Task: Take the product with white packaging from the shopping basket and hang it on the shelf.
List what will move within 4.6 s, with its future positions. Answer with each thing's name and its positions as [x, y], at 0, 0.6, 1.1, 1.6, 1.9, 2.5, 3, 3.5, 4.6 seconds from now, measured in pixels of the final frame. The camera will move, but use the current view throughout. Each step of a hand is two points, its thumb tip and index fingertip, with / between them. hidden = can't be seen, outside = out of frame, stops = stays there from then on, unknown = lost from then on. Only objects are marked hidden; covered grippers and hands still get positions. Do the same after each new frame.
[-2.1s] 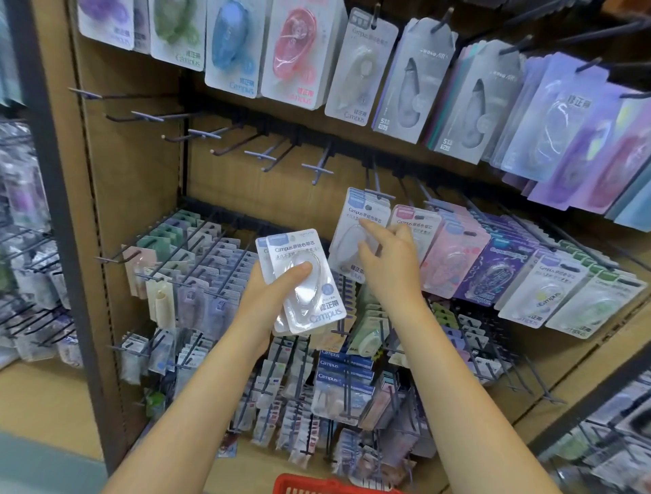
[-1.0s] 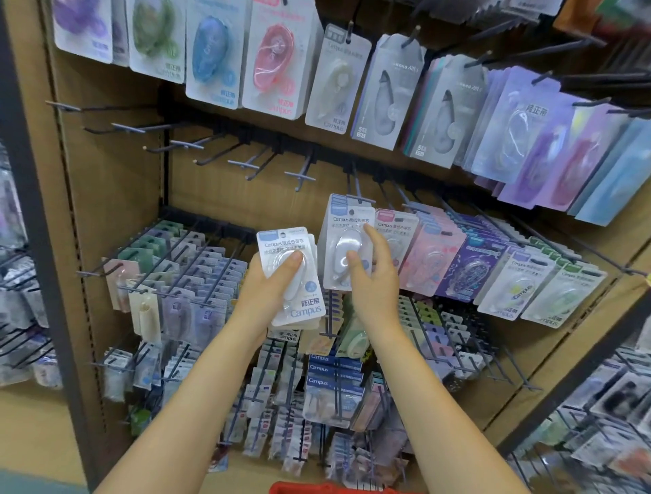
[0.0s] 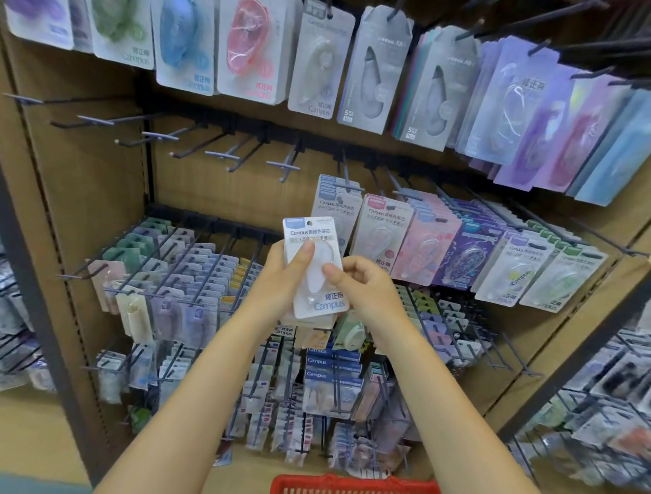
white correction tape pack with blue label: [315, 267] [341, 240] [336, 236] [337, 214] hidden hidden hidden hidden hidden
white correction tape pack with blue label: hidden [286, 267] [287, 264] [312, 268] [337, 252] [337, 240] [334, 229] stops
cream cartoon correction tape pack: hidden hidden [255, 251] [283, 248] [281, 271] [280, 268] [287, 264] [263, 231] [79, 176]
left hand: [308, 236]/[306, 235] [291, 258]/[274, 240] [289, 263]/[273, 242] [316, 270]/[298, 241] [284, 258]/[278, 242] [282, 255]/[276, 240] [284, 253]/[280, 240] [251, 237]/[248, 217] [52, 186]/[44, 177]
right hand: [325, 265]/[326, 270] [349, 240]/[352, 243] [337, 236]/[363, 232] [323, 259]/[322, 260] [346, 240]/[344, 239] [346, 225]/[363, 210] [339, 228]/[338, 209] [263, 230]/[262, 225] [68, 161]/[72, 163]

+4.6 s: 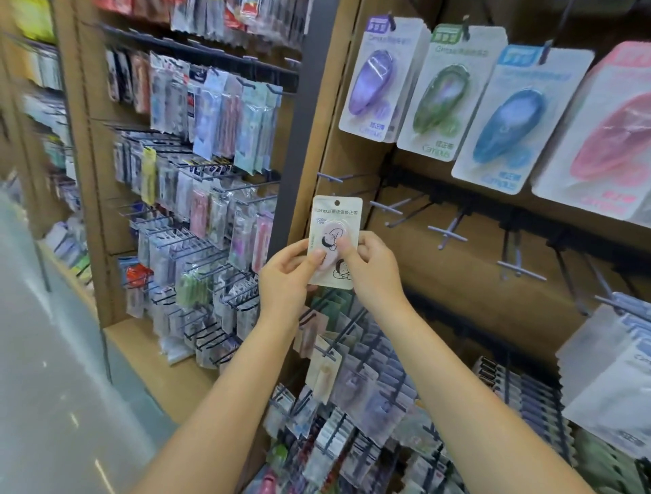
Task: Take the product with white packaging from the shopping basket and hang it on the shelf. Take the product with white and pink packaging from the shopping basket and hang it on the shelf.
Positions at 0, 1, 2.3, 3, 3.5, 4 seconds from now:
cream cartoon correction tape pack: [334, 242] [335, 238] [333, 270] hidden hidden hidden
left hand: [320, 252]/[313, 241] [319, 245]/[313, 236] outside outside outside outside
right hand: [341, 236]/[341, 236] [344, 228]/[347, 232] outside outside outside outside

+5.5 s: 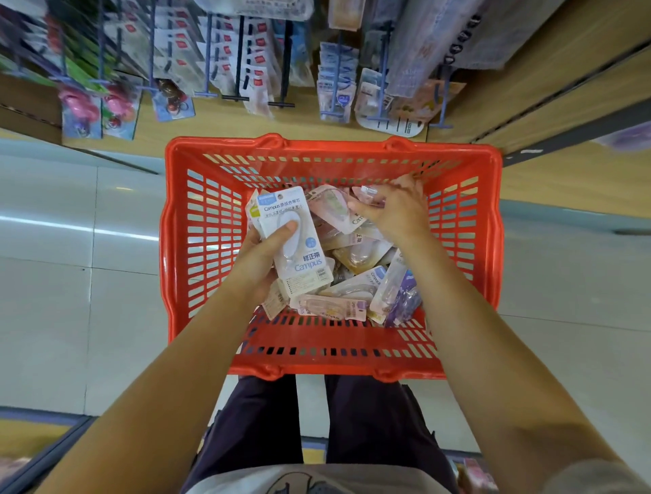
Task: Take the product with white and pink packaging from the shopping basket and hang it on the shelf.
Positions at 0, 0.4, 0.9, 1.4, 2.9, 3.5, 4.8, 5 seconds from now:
white correction tape pack with blue label: [291, 234] [302, 236] [306, 237] [300, 245] [296, 24] hidden hidden hidden
white correction tape pack with blue label: [309, 282] [322, 279] [325, 281] [308, 301] [357, 415] [431, 458] hidden hidden
white correction tape pack with pink label: hidden hidden [360, 238] [361, 260] [516, 334] [568, 229] hidden hidden
white correction tape pack with green label: [334, 208] [334, 208] [334, 208] [334, 208] [470, 166] [474, 243] hidden hidden
left hand: [299, 223]/[292, 216] [306, 226]/[296, 222] [311, 229]/[304, 224] [307, 242]/[306, 226] unknown
right hand: [346, 204]/[371, 209] [341, 222]/[377, 191] [350, 214]/[360, 225] [344, 252]/[344, 222] [553, 230]/[514, 184] outside unknown

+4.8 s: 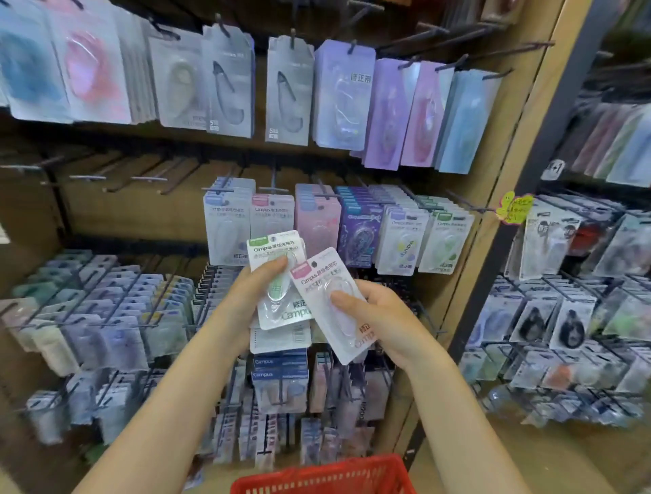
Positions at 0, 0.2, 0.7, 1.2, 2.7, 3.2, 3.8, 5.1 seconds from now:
white correction tape pack with blue label: hidden hidden hidden hidden [368, 286] [416, 279] [418, 287] [213, 243]
white correction tape pack with blue label: [281, 338] [241, 339] [196, 329] [201, 325] [358, 345] [399, 333] [398, 343] [163, 282]
white correction tape pack with pink label: [335, 305] [323, 290] [278, 239] [274, 236] [274, 227] stops
white correction tape pack with green label: [280, 279] [240, 280] [193, 271] [201, 269] [426, 269] [451, 251] stops
left hand: [294, 262]/[295, 258] [242, 262]/[249, 257] [188, 252]/[207, 254] [193, 250]/[208, 252] [384, 277]/[368, 271] [413, 268]/[406, 261] [413, 272]/[396, 263] [162, 280]/[143, 267]
right hand: [330, 292]/[324, 291] [322, 276]/[314, 279] [275, 233]/[279, 230] [272, 228]/[276, 208] [430, 272]/[428, 268] [462, 253]/[455, 258] [414, 292]/[410, 299] [230, 232]/[238, 226]

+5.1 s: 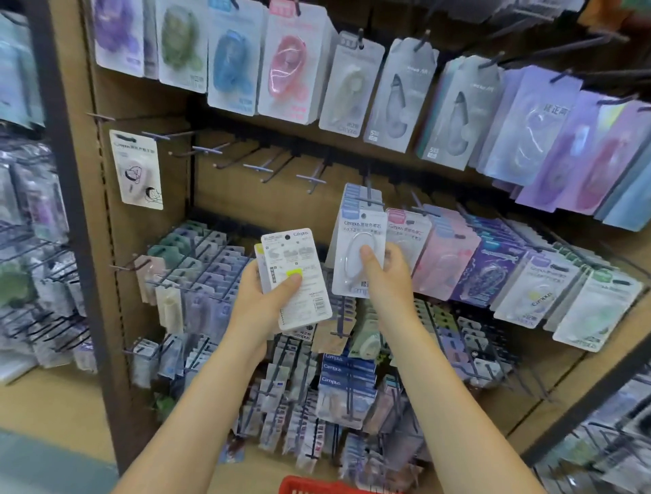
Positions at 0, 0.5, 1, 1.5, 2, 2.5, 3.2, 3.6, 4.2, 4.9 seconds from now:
white correction tape pack with blue label: [359, 254] [345, 230] [345, 230] [345, 230] [345, 230] hidden hidden hidden hidden hidden
white correction tape pack with blue label: [297, 278] [303, 275] [326, 286] [321, 277] [316, 278] [354, 249] [354, 251] [350, 236] [359, 229] [359, 229]
white correction tape pack with yellow label: [262, 267] [271, 264] [282, 286] [293, 282] [277, 283] [278, 270] [287, 276] [297, 258] [302, 231] [308, 232]
left hand: [298, 276]/[282, 260] [302, 275]/[284, 252] [290, 280]/[279, 256] [303, 274]/[306, 263] [299, 274]/[305, 259] [287, 252]/[290, 246] [294, 253]/[299, 249] [299, 233]/[302, 228] [305, 211]/[311, 213] [309, 208]/[314, 216]
right hand: [367, 243]/[371, 238] [347, 255]/[339, 255] [337, 272]/[326, 269] [331, 255]/[314, 248] [323, 271]/[322, 270] [359, 245]/[358, 248] [360, 245]/[368, 222] [350, 236]/[362, 209] [311, 219]/[316, 226] [317, 214]/[319, 225]

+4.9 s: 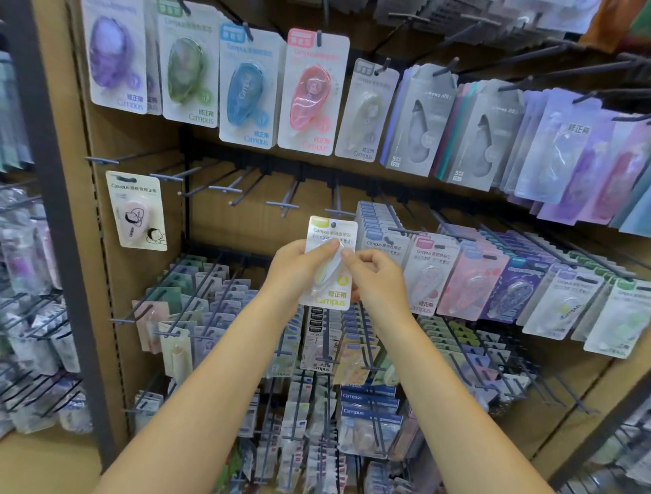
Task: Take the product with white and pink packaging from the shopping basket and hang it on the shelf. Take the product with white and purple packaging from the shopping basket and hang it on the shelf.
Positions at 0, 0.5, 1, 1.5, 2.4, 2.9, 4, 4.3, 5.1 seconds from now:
left hand: [336, 242]/[338, 248] [324, 249]/[322, 243] [350, 471]/[335, 449] outside outside outside outside outside outside
right hand: [345, 248]/[346, 258] [334, 254]/[351, 217] [384, 463]/[384, 465] outside outside outside outside outside outside

